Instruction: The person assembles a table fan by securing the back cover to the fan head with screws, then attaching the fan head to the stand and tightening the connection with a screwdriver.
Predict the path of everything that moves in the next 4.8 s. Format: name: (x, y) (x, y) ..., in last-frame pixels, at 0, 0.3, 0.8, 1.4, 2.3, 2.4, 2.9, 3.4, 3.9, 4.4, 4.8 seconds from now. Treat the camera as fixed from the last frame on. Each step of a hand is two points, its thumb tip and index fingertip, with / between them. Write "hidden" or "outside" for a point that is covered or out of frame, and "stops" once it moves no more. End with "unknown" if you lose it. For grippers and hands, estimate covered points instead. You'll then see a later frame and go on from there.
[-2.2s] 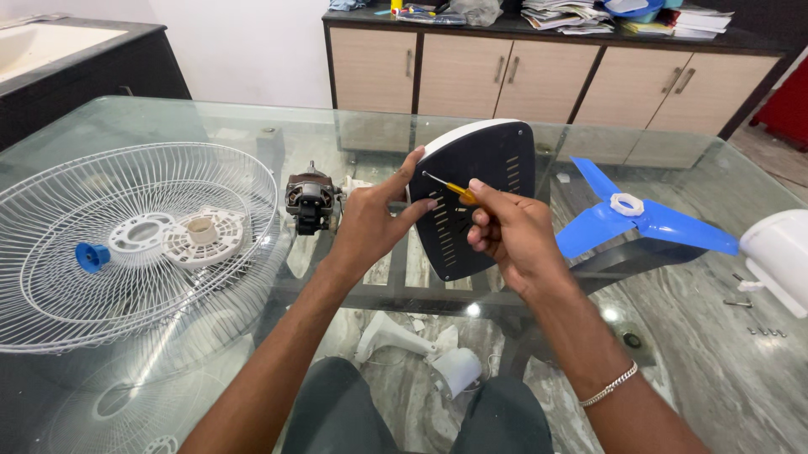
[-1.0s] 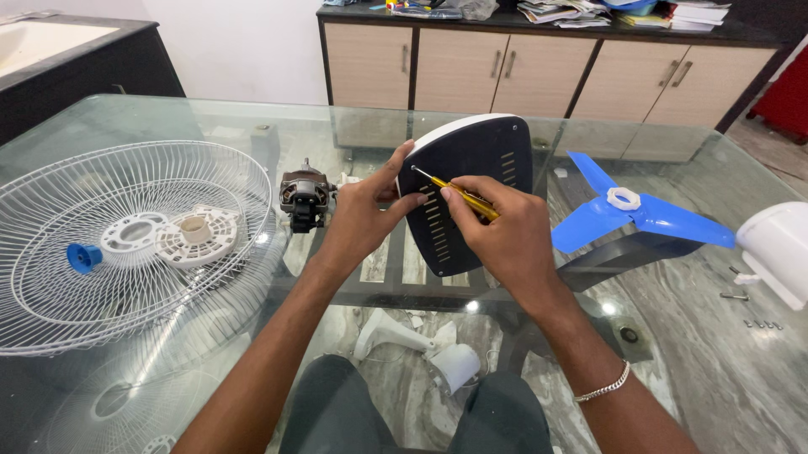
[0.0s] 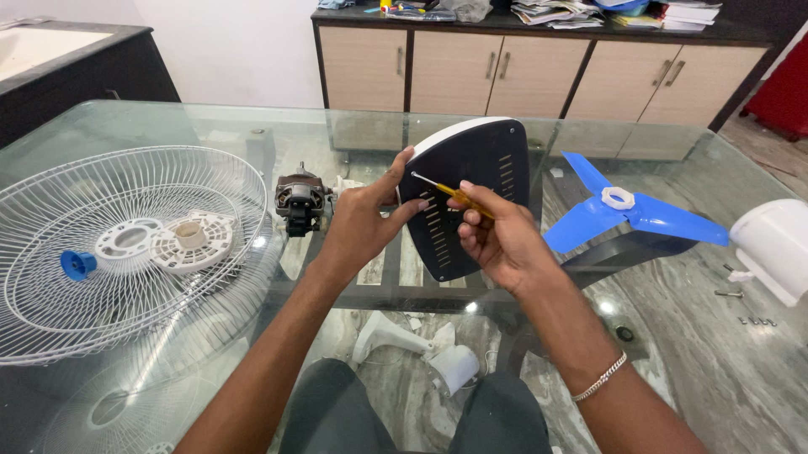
yellow screwdriver: (454, 194) (469, 173) (457, 184) (453, 183) (454, 185) (463, 179) (451, 183) (448, 184) (450, 187) (446, 191) (474, 170)
right hand: (467, 180)/(453, 202) (478, 171)/(471, 183) (450, 191)/(454, 172) (448, 193)/(453, 174) (468, 175)/(459, 193) (470, 171)/(462, 183) (448, 194)/(453, 174) (446, 198)/(450, 176) (444, 190)/(449, 178) (463, 183)/(461, 207) (466, 175)/(468, 161)

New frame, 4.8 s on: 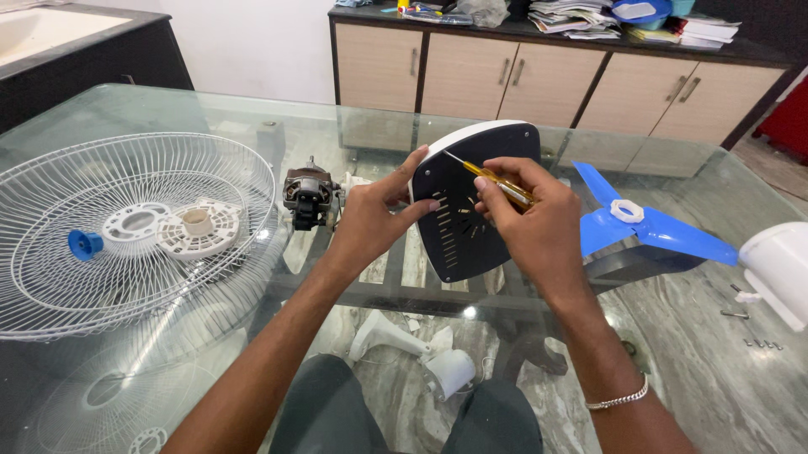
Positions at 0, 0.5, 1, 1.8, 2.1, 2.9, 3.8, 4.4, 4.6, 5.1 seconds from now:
yellow screwdriver: (489, 177) (468, 190) (451, 187) (463, 196) (479, 183) (461, 196) (459, 199) (464, 198) (462, 194) (459, 201)
right hand: (480, 181)/(483, 167) (463, 198)/(465, 180) (455, 205)/(456, 185) (477, 180)/(464, 206) (473, 184)/(478, 180) (453, 197)/(463, 186) (451, 201)/(461, 192) (459, 209)/(476, 192) (460, 206)/(473, 195) (450, 209)/(467, 203)

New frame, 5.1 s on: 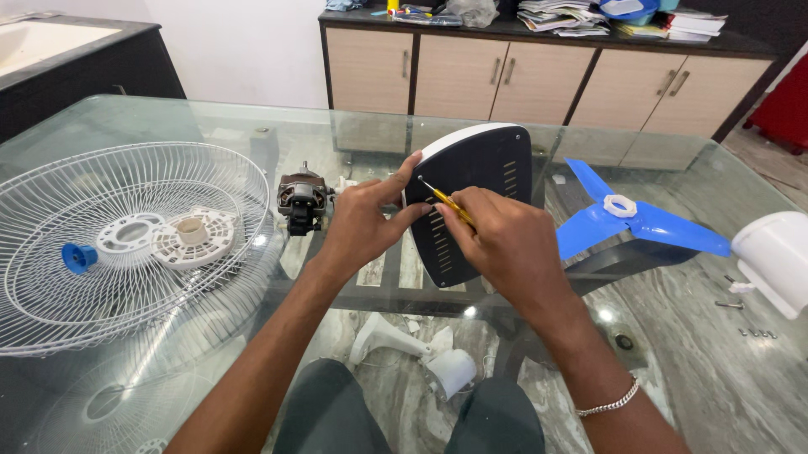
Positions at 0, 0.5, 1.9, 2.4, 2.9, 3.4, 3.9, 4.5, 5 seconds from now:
yellow screwdriver: (449, 203) (458, 203) (460, 197) (452, 198) (436, 194) (456, 200) (449, 193) (476, 188) (534, 178)
left hand: (426, 212)/(417, 150) (423, 213)/(415, 153) (422, 214)/(412, 146) (423, 214)/(413, 147) (422, 213)/(414, 147) (426, 213)/(418, 147) (427, 210)/(417, 146) (429, 213)/(415, 155) (415, 187)/(401, 166)
right hand: (441, 212)/(458, 205) (443, 198)/(451, 214) (448, 201)/(463, 195) (447, 207)/(455, 193) (438, 214)/(437, 194) (444, 204)/(447, 197) (461, 188)/(457, 207) (465, 189)/(471, 181) (534, 183)/(529, 175)

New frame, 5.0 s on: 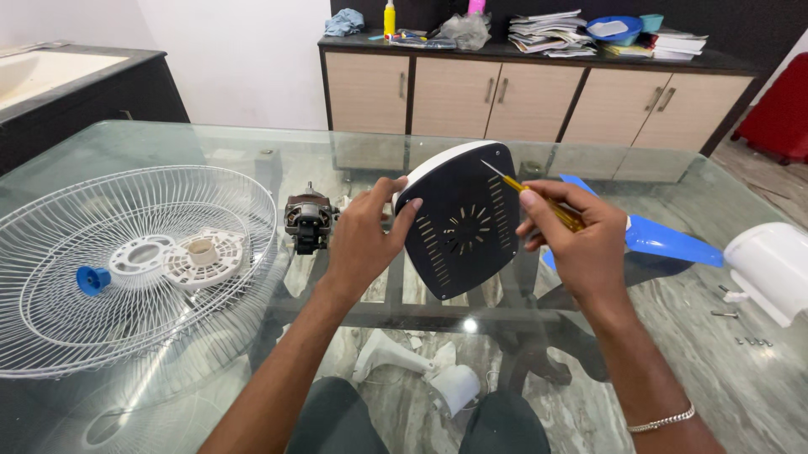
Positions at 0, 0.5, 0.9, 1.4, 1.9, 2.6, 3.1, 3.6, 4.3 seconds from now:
white fan stand with black base plate: (458, 217) (453, 213) (458, 217) (460, 216) (463, 215) (481, 214) (471, 221) (471, 217) (492, 232)
yellow screwdriver: (530, 194) (607, 268) (618, 272) (639, 308) (670, 348) stops
left hand: (417, 204)/(402, 184) (404, 204)/(398, 181) (404, 207)/(399, 191) (406, 207)/(398, 195) (410, 204)/(403, 189) (414, 204)/(398, 167) (398, 197)/(381, 168) (406, 206)/(395, 183) (361, 175)/(352, 161)
right hand: (531, 198)/(525, 190) (595, 264)/(596, 256) (608, 274)/(617, 262) (630, 301)/(642, 295) (650, 344)/(667, 336) (549, 269)/(564, 247) (419, 237)/(442, 161) (405, 216)/(453, 147) (516, 209)/(554, 169)

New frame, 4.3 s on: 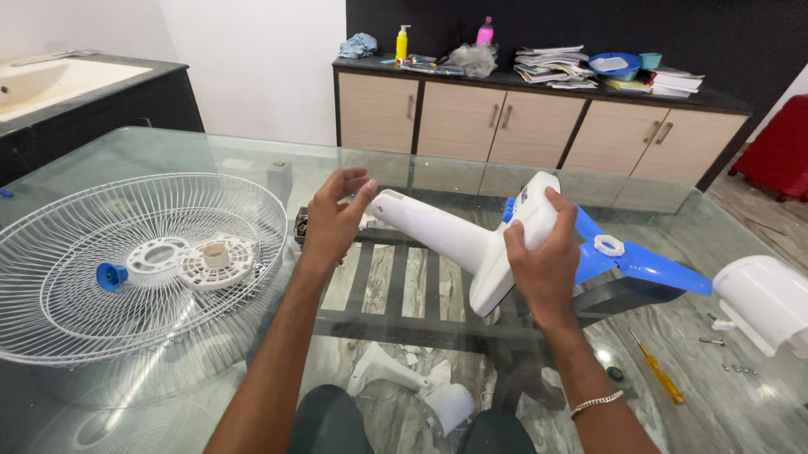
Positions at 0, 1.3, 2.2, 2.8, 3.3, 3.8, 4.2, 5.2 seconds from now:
white fan stand with black base plate: (492, 242) (446, 254) (438, 252) (473, 230) (501, 221) (495, 226) (509, 224) (521, 222)
left hand: (371, 185)/(363, 172) (429, 269)/(411, 228) (459, 193)/(436, 149) (426, 196)/(404, 152) (402, 232)/(394, 198) (403, 257)/(388, 218) (411, 267)/(400, 228) (538, 311)/(538, 258)
right hand: (516, 222)/(551, 185) (512, 267)/(517, 256) (469, 281)/(490, 253) (522, 256)/(553, 239) (524, 263)/(565, 252) (518, 275)/(557, 262) (526, 272)/(573, 252) (543, 271)/(506, 253)

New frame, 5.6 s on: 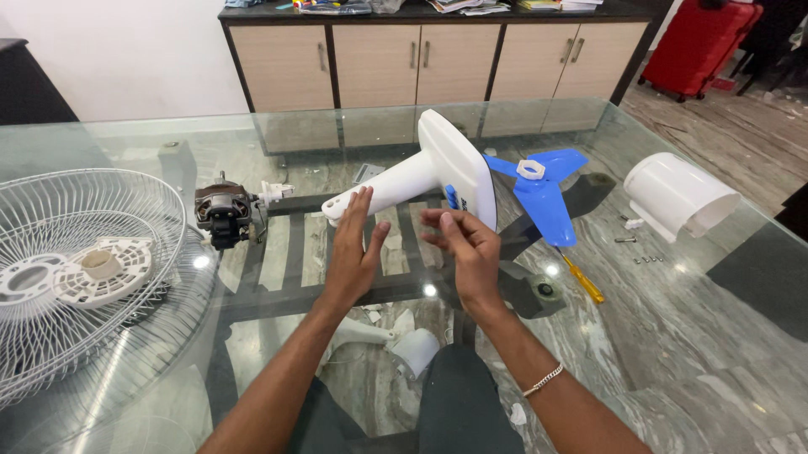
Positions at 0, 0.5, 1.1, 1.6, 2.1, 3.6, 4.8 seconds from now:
left hand: (386, 225)/(368, 189) (341, 226)/(318, 200) (342, 236)/(324, 201) (347, 231)/(330, 202) (349, 236)/(333, 215) (367, 220)/(355, 192) (399, 241)/(390, 217)
right hand: (448, 214)/(429, 213) (476, 212)/(505, 175) (466, 227)/(491, 200) (479, 199)/(513, 185) (477, 202)/(503, 189) (522, 227)/(526, 211) (629, 241)/(622, 230)

